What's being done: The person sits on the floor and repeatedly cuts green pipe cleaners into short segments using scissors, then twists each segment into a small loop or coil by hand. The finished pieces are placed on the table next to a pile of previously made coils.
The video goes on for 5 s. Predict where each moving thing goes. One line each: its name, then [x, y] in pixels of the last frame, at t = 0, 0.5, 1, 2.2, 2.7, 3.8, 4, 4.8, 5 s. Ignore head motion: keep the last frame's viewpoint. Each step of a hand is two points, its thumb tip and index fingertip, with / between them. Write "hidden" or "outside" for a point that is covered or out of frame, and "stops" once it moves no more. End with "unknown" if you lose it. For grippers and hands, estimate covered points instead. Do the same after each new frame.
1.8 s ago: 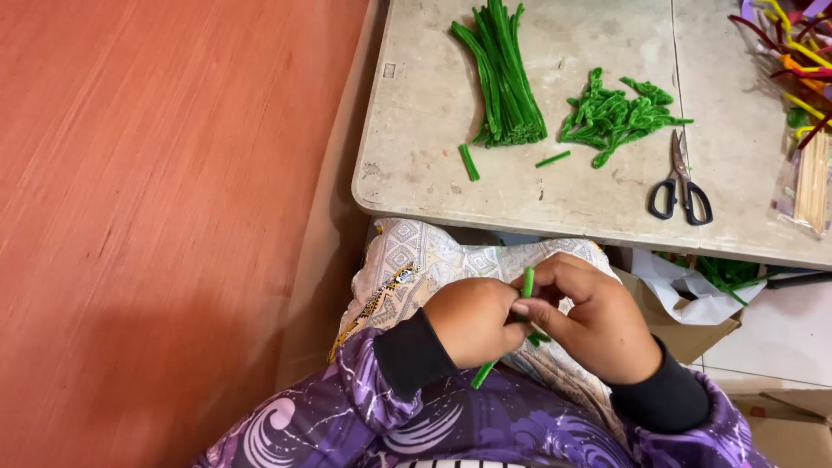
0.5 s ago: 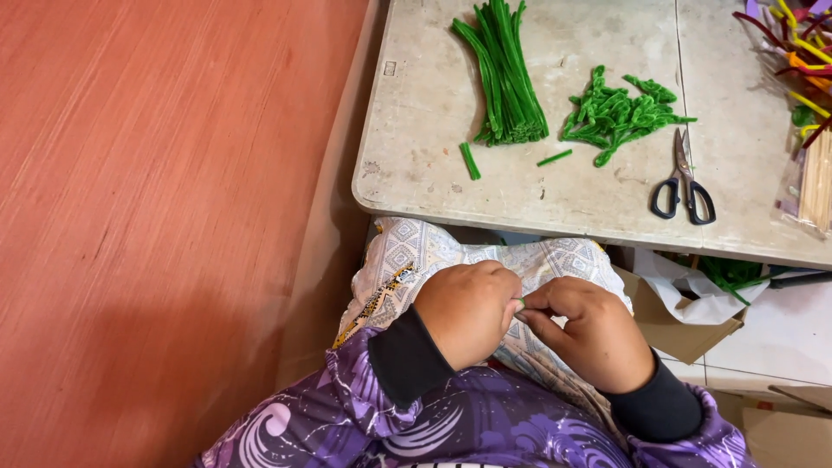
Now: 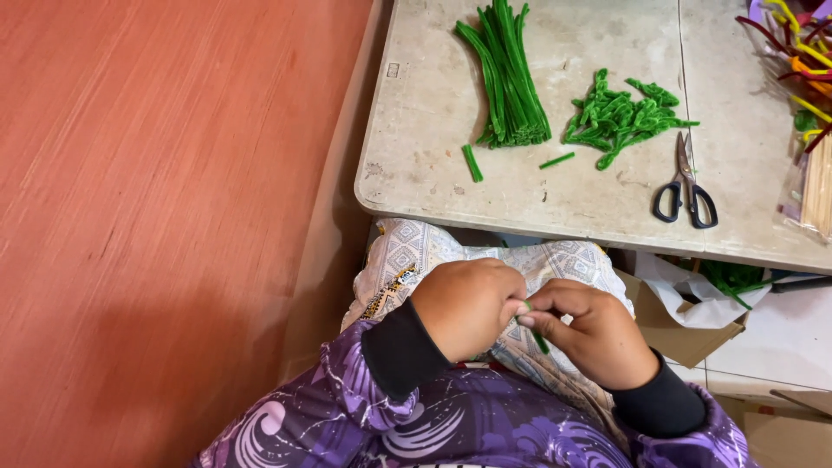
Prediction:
twisted green pipe cleaner loop: [532, 322] [551, 289] [552, 285] [538, 284] [539, 295] [529, 340] [545, 331] [529, 329] [543, 309]
left hand: [516, 305]/[510, 307] [523, 283]/[536, 271] [529, 292]/[549, 272] [526, 274]/[524, 268] [528, 288]/[521, 303] [532, 337]/[520, 334] [531, 349]/[518, 342] [537, 327]/[527, 333] [535, 322]/[526, 326]
right hand: [522, 320]/[524, 320] [554, 291]/[551, 285] [557, 286]/[552, 281] [544, 296]/[545, 279] [548, 299]/[544, 291] [542, 334]/[535, 334] [541, 337]/[535, 336] [542, 320]/[539, 318] [558, 319]/[539, 277]

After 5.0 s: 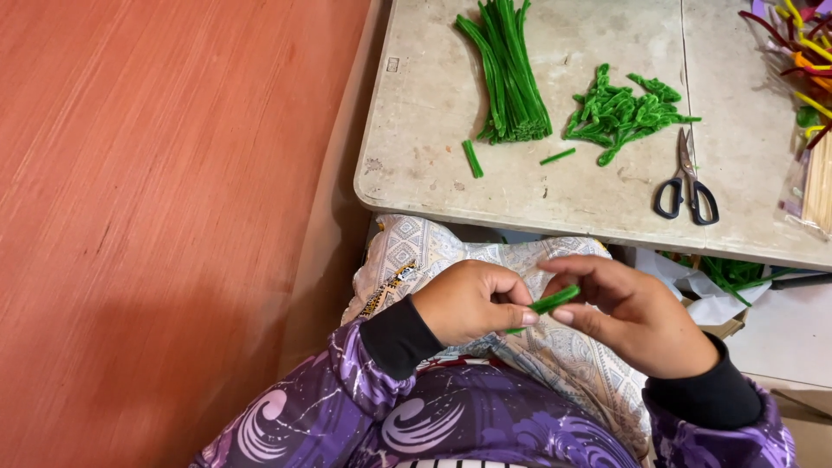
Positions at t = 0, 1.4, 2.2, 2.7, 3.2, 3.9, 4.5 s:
twisted green pipe cleaner loop: [543, 306] [529, 284] [565, 308] [569, 322] [560, 322] [566, 329] [542, 329]
left hand: [536, 319]/[526, 323] [512, 292]/[509, 298] [540, 313]/[532, 310] [560, 319]/[538, 328] [540, 324]/[530, 323] [539, 318]/[528, 318] [533, 320]/[527, 328]
right hand: [559, 315]/[540, 274] [532, 301]/[539, 293] [598, 279]/[558, 266] [554, 325]/[551, 322] [556, 321]/[553, 318] [563, 308]/[549, 342] [542, 340]/[557, 328]

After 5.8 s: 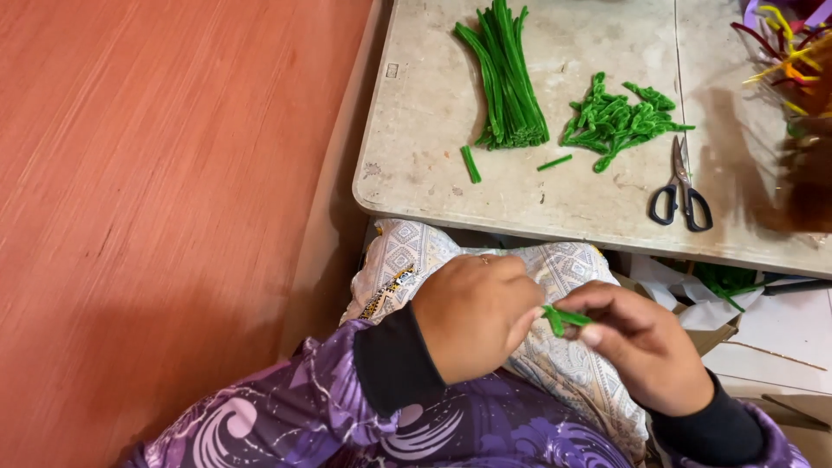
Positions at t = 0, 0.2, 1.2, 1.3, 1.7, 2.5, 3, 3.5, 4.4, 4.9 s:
twisted green pipe cleaner loop: [562, 319] [559, 332] [563, 310] [565, 309] [568, 312] [564, 310] [564, 311] [570, 318] [563, 324] [548, 334]
left hand: [533, 312]/[528, 311] [559, 317]/[538, 321] [542, 313]/[532, 322] [544, 320]/[532, 323] [537, 312]/[526, 312] [527, 310]/[532, 311] [544, 317]/[535, 322] [545, 332]/[535, 334] [538, 325]/[535, 326] [541, 328]/[535, 337]
right hand: [583, 331]/[560, 308] [555, 325]/[545, 325] [570, 320]/[566, 322] [569, 322]/[565, 317] [610, 331]/[567, 303] [633, 311]/[590, 277] [577, 321]/[568, 309] [579, 325]/[573, 316] [586, 317]/[566, 317] [571, 335]/[569, 328]

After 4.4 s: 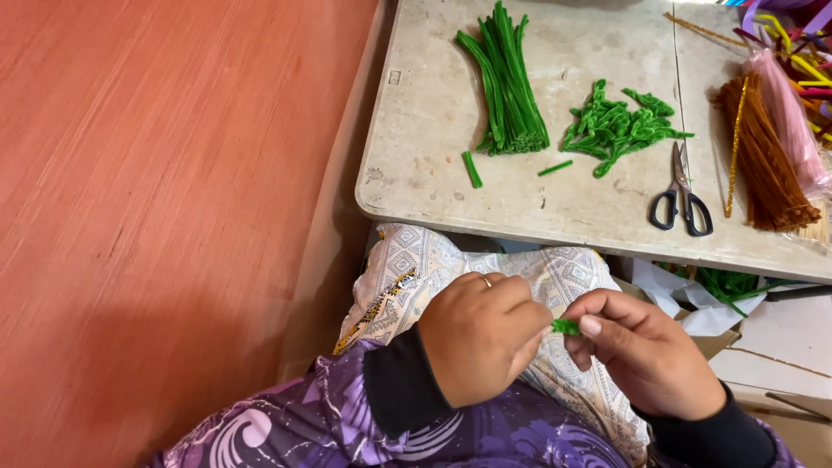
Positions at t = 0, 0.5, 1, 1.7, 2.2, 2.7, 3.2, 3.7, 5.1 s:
twisted green pipe cleaner loop: [564, 326] [550, 336] [559, 307] [549, 286] [543, 305] [545, 301] [556, 286] [549, 308] [550, 270]
left hand: [539, 327]/[536, 328] [542, 331]/[537, 339] [536, 298]/[544, 296] [527, 265]/[545, 265] [546, 280]/[540, 289] [551, 278]/[560, 290] [563, 290]/[569, 277] [552, 282]/[563, 291] [552, 282]/[553, 274]
right hand: [587, 320]/[568, 320] [572, 337]/[570, 330] [571, 318]/[569, 318] [559, 309]/[553, 306] [550, 323]/[544, 329] [550, 318]/[547, 317] [558, 313]/[548, 325] [554, 321]/[548, 305] [559, 299]/[547, 302]

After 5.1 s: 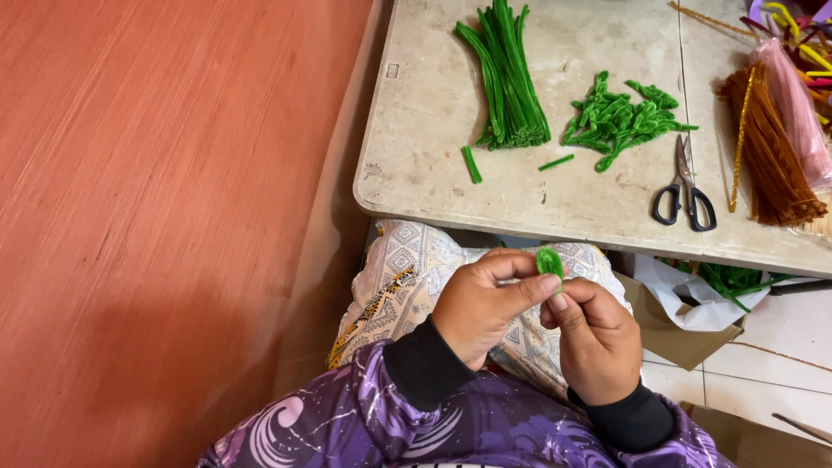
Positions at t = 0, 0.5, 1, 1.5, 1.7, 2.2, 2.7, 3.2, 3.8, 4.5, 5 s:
twisted green pipe cleaner loop: [550, 268] [579, 227] [576, 199] hidden hidden hidden hidden hidden hidden hidden hidden
pair of long green pipe cleaners: hidden hidden hidden hidden hidden hidden hidden hidden [517, 135] [490, 130] [483, 247]
single long green pipe cleaner: hidden hidden hidden hidden hidden hidden hidden [522, 102] [540, 115] stops
left hand: [552, 281]/[553, 272] [532, 279]/[522, 251] [466, 302]/[476, 294] [472, 313]/[479, 311] [472, 311]/[479, 310] [464, 311]/[470, 310] [450, 302]/[458, 301] [454, 304]/[460, 306] [456, 296]/[461, 298] [470, 226]/[478, 219] [517, 255]/[520, 256]
right hand: [558, 298]/[546, 301] [578, 258]/[573, 255] [580, 222]/[570, 223] [583, 162]/[588, 157] [555, 193]/[543, 160] [535, 189]/[524, 178] [507, 142]/[505, 132] [562, 128]/[575, 130] [535, 166]/[532, 167] [555, 186]/[553, 182] [566, 312]/[559, 294]

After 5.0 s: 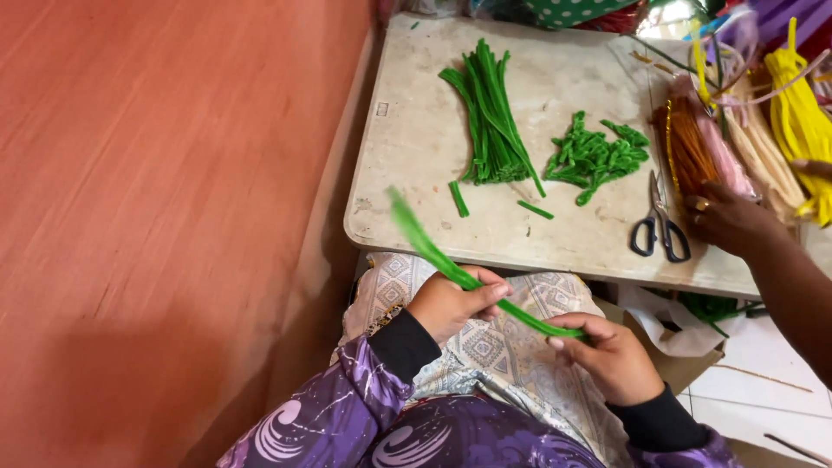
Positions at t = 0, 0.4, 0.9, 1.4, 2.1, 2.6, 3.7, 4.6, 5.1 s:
pair of long green pipe cleaners: [471, 282] [493, 278] [493, 302] [529, 324] [523, 331] [494, 303] [462, 268] [406, 223] [413, 221]
black-handled scissors: [658, 221] [658, 221] [658, 221] [658, 221] [658, 221] [658, 221] [658, 221] [632, 224] [610, 226]
left hand: [503, 291]/[507, 292] [479, 263]/[485, 256] [476, 258]/[486, 245] [537, 322]/[546, 319] [526, 318]/[526, 323] [507, 306]/[511, 308] [453, 266]/[456, 260] [394, 224]/[396, 222] [398, 221]/[399, 219]
right hand: [553, 345]/[546, 326] [572, 343]/[563, 338] [581, 362]/[569, 364] [536, 352]/[528, 345] [539, 357]/[531, 367] [530, 341]/[516, 324] [615, 213]/[638, 191] [621, 233]/[655, 247] [615, 246]/[618, 229]

